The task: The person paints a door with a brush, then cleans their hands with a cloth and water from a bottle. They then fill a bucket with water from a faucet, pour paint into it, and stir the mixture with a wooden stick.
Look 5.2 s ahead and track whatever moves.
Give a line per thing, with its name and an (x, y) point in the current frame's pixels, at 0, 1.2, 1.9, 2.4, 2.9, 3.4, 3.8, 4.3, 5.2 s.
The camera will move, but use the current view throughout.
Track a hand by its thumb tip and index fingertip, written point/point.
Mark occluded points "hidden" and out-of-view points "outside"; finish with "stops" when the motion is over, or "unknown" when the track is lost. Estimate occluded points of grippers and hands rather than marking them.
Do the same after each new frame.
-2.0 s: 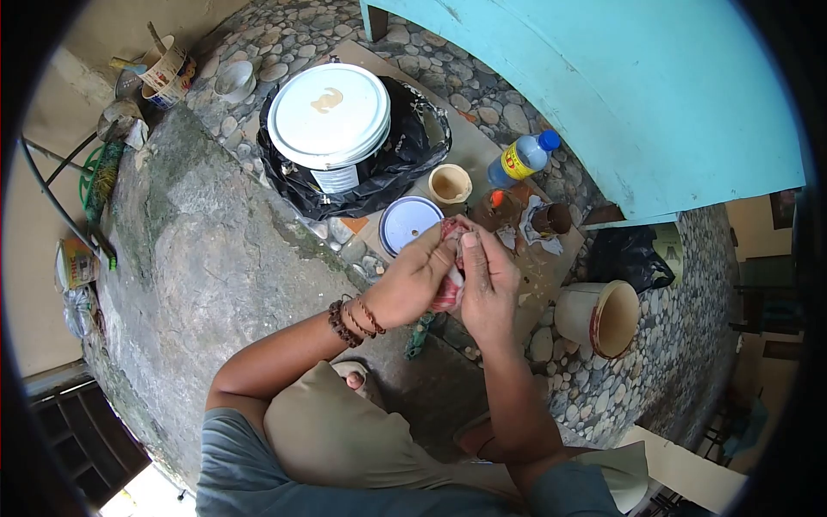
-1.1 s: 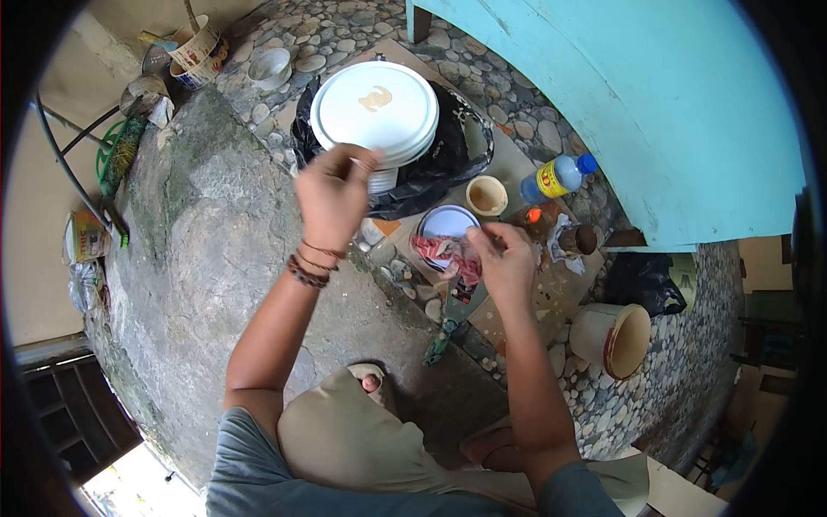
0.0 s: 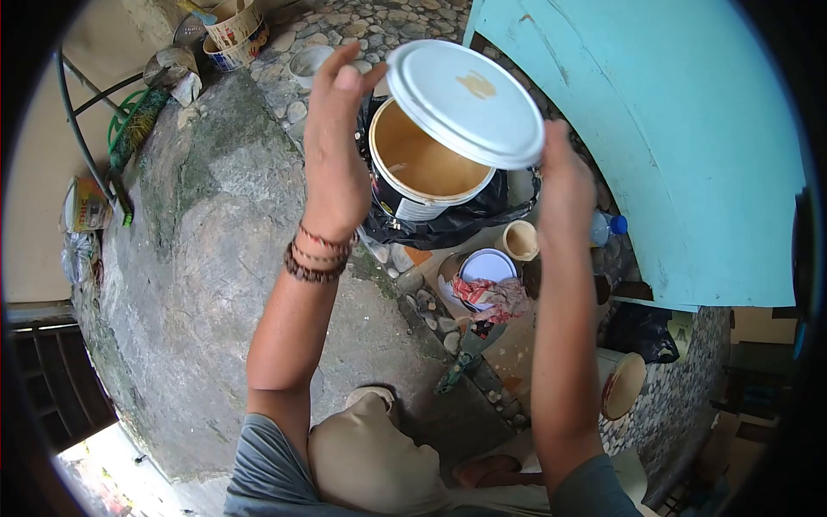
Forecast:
white paint bucket lid: (465, 103) (510, 365) stops
left hand: (350, 73)/(355, 47) (516, 339)/(501, 349) (451, 254)/(458, 244) (404, 235)/(418, 261) (495, 272)/(488, 278) unknown
right hand: (556, 123)/(527, 130) (575, 349)/(568, 343) (594, 429)/(600, 412) (665, 376)/(666, 382) (625, 409)/(617, 406) unknown

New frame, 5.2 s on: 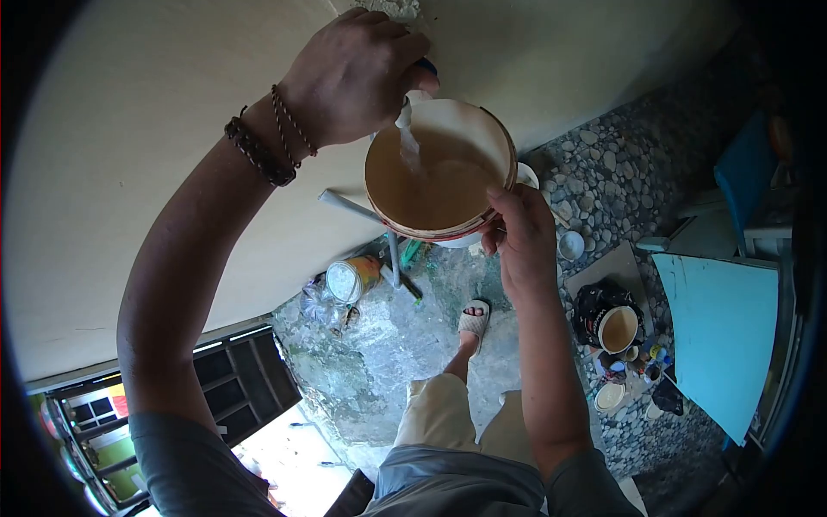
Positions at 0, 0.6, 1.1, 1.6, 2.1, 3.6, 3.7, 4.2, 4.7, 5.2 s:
small white bucket with red rim: (439, 172) (440, 172) (439, 172) (439, 171) (437, 168) (593, 340) (599, 349) (540, 333) (522, 320) (532, 332)
wooden stirring stick: (560, 218) (560, 218) (560, 218) (560, 218) (560, 218) (560, 218) (560, 218) (560, 218) (557, 213) (583, 232)
blue faucet handle: (424, 66) (396, 58) (403, 58) (399, 56) (395, 57) (494, 125) hidden hidden hidden hidden
left hand: (424, 75)/(419, 59) (413, 67)/(383, 56) (404, 89)/(411, 77) (395, 90)/(423, 77) (386, 92)/(417, 80) (568, 361)/(565, 356) (577, 365)/(574, 359) (520, 351)/(517, 348) (502, 338)/(496, 334) (512, 346)/(510, 339)
right hand: (497, 188)/(497, 192) (495, 189)/(500, 192) (495, 187)/(499, 191) (497, 186)/(503, 191) (496, 178)/(500, 185) (605, 370)/(605, 357) (607, 377)/(608, 363) (568, 248)/(575, 238) (562, 219)/(563, 216) (611, 247)/(607, 245)

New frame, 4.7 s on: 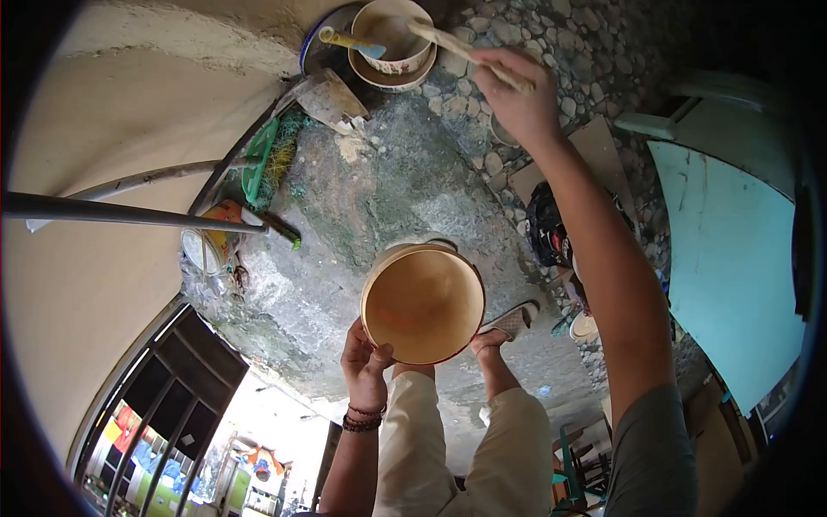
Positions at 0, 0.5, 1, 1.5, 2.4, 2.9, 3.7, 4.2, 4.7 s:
small white bucket with red rim: (423, 304) (446, 322) (503, 354) (520, 363) (553, 316) (563, 260) (604, 272) (616, 271) (620, 281)
wooden stirring stick: (470, 54) (559, 101) (658, 335) (636, 285) (639, 282) (647, 281) (632, 299) stops
left hand: (385, 343)/(377, 331) (408, 361)/(402, 344) (479, 384)/(475, 382) (499, 386)/(496, 379) (542, 342)/(526, 320) (557, 268)/(551, 249) (615, 261)/(607, 257) (614, 261)/(611, 265) (623, 272)/(615, 279)
right hand: (484, 63)/(486, 57) (617, 131)/(604, 124) (662, 338)/(662, 334) (628, 278)/(627, 273) (630, 277)/(629, 272) (637, 273)/(637, 268) (619, 294)/(617, 290) stops

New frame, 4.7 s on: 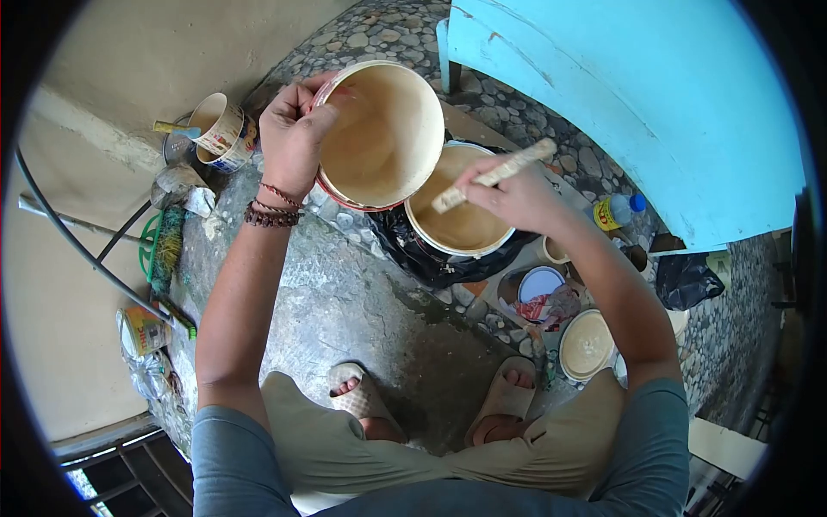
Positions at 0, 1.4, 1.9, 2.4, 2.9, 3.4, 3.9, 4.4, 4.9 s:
small white bucket with red rim: (377, 136) (422, 122) (422, 123) (418, 121) (420, 121) (429, 118) (421, 119) (409, 125) (389, 127)
wooden stirring stick: (495, 174) (523, 170) (541, 174) (551, 179) (538, 192) (530, 189) (543, 174) (552, 185) (535, 193)
left hand: (329, 104)/(313, 117) (403, 113)/(381, 113) (410, 113)/(390, 112) (408, 113)/(385, 112) (409, 117)/(389, 116) (417, 115)/(397, 112) (410, 116)/(389, 113) (389, 114)/(368, 114) (369, 114)/(348, 115)
right hand: (468, 192)/(468, 190) (509, 172)/(507, 171) (521, 178)/(518, 178) (533, 179)/(528, 180) (518, 199)/(514, 200) (509, 198)/(504, 200) (528, 179)/(526, 180) (531, 183)/(529, 186) (514, 206)/(513, 204)

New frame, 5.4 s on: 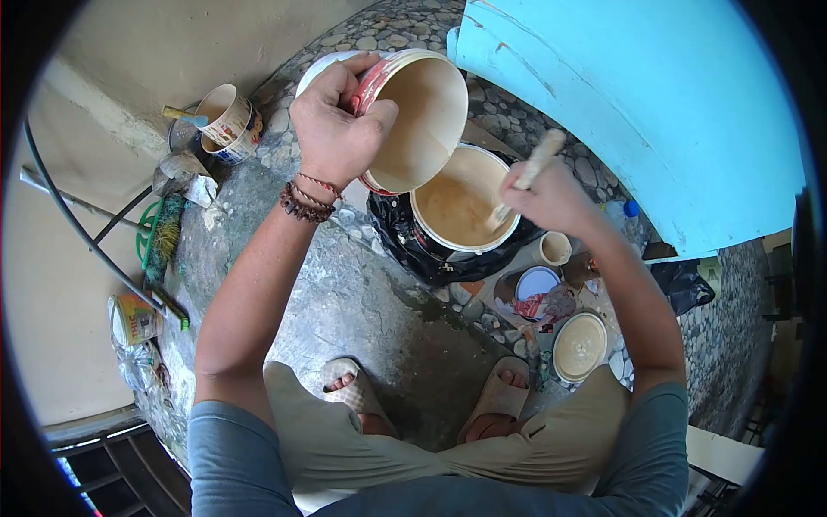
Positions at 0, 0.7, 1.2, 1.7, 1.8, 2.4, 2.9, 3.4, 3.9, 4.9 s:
small white bucket with red rim: (397, 116) (393, 131) (386, 135) (380, 132) (383, 131) (410, 132) (429, 122) (439, 120) stops
wooden stirring stick: (526, 180) (502, 149) (513, 148) (526, 170) (507, 172) (522, 161) (554, 168) (543, 183) (525, 176) (561, 166)
left hand: (374, 103)/(362, 105) (358, 110)/(347, 114) (356, 113)/(342, 117) (347, 109)/(334, 110) (353, 109)/(339, 112) (396, 122)/(373, 121) (430, 117)/(411, 112) (440, 119)/(422, 112) (430, 114)/(408, 109) (439, 122)/(421, 113)
right hand: (505, 195)/(508, 195) (485, 158)/(485, 162) (498, 146)/(502, 151) (505, 170)/(507, 175) (490, 183)/(490, 187) (507, 164)/(505, 165) (531, 170)/(528, 173) (528, 181)/(525, 186) (508, 177)/(503, 179) (537, 167)/(533, 169)

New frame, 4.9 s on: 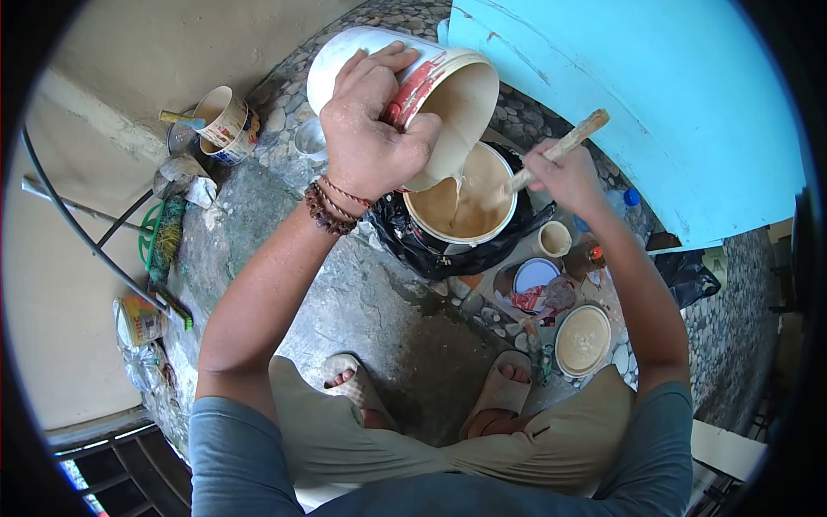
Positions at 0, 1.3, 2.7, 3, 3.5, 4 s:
small white bucket with red rim: (417, 109) (323, 188) (343, 167) (341, 168) (346, 153) (347, 151)
wooden stirring stick: (554, 154) (520, 142) (487, 141) (499, 162) (487, 154) (490, 142)
left hand: (417, 111)/(398, 104) (253, 155)/(258, 157) (269, 149)/(276, 154) (267, 151)/(272, 162) (265, 155)/(269, 164) (261, 157)/(272, 161)
right hand: (529, 155)/(526, 158) (506, 151)/(510, 154) (467, 156)/(465, 157) (485, 172)/(485, 176) (473, 176)/(472, 180) (474, 152)/(470, 154)

